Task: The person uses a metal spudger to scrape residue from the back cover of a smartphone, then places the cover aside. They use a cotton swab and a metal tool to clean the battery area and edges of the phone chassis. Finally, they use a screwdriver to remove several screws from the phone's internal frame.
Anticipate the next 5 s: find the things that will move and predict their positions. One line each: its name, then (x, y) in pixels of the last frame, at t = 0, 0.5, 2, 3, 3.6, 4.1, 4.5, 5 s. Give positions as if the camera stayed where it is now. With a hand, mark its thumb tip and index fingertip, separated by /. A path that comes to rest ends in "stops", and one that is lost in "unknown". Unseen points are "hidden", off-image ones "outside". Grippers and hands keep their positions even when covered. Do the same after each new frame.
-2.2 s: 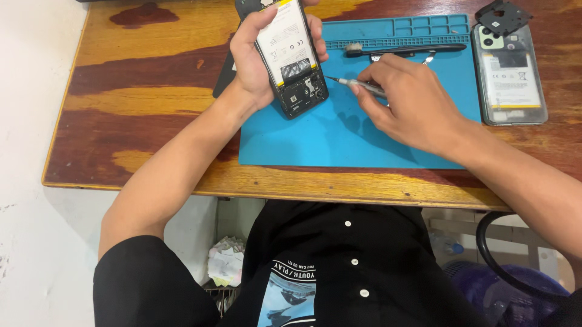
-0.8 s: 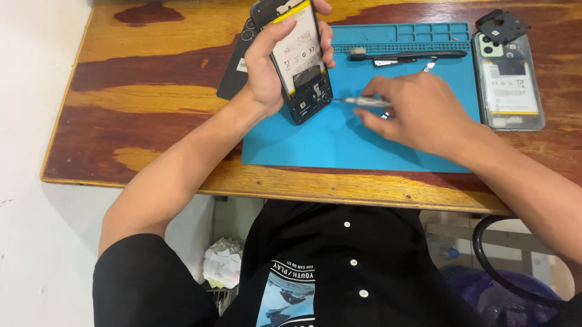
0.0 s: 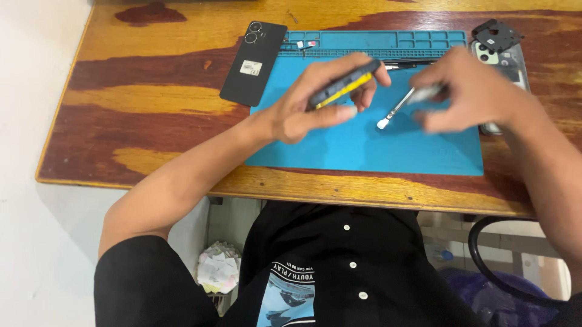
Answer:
opened smartphone chassis with exposed battery: (342, 86) (356, 158) (294, 50) (299, 55) (302, 56) (353, 124) (356, 149) (292, 51)
silver precision screwdriver: (426, 92) (401, 74) (361, 87) (357, 89) (363, 91) (373, 64) (374, 56) (373, 56)
left hand: (349, 117)/(377, 84) (365, 211)/(403, 174) (303, 62)/(325, 10) (315, 61)/(318, 31) (320, 71)/(321, 43) (339, 155)/(382, 113) (339, 172)/(396, 151) (289, 72)/(332, 22)
right hand: (416, 117)/(431, 111) (381, 79)/(406, 87) (358, 95)/(355, 80) (348, 93)/(362, 86) (353, 99)/(368, 86) (364, 62)/(368, 52) (335, 93)/(368, 47) (354, 63)/(368, 57)

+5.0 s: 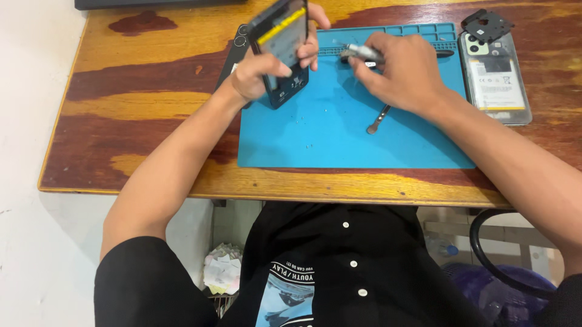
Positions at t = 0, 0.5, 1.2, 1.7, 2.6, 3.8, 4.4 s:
opened smartphone chassis with exposed battery: (282, 52) (267, 41) (273, 48) (265, 92) (267, 101) (273, 100) (273, 101)
silver precision screwdriver: (366, 53) (355, 79) (365, 79) (367, 79) (349, 99) stops
left hand: (280, 73)/(320, 21) (256, 28)/(288, 25) (293, 29)/(285, 5) (292, 88)/(295, 56) (289, 97)/(288, 54) (296, 94)/(291, 50) (297, 94)/(289, 51)
right hand: (346, 60)/(360, 54) (342, 86)/(349, 69) (354, 86)/(363, 74) (358, 84)/(362, 76) (339, 102)/(343, 95) (334, 110)/(339, 76) (338, 107)/(343, 70)

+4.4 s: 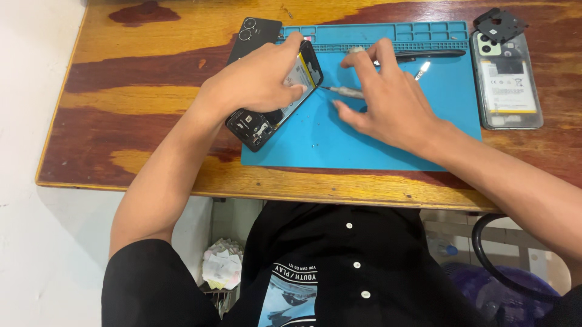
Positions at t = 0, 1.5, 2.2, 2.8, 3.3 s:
opened smartphone chassis with exposed battery: (276, 97) (281, 100) (287, 97) stops
silver precision screwdriver: (353, 94) (359, 83) (352, 79) (358, 80) (358, 81)
left hand: (301, 91)/(294, 47) (304, 97)/(308, 41) (311, 91)/(314, 42) (316, 90)/(321, 45) (312, 92)/(317, 49)
right hand: (343, 105)/(349, 67) (345, 88)/(351, 76) (341, 104)/(356, 60) (343, 112)/(362, 58) (350, 89)/(357, 56)

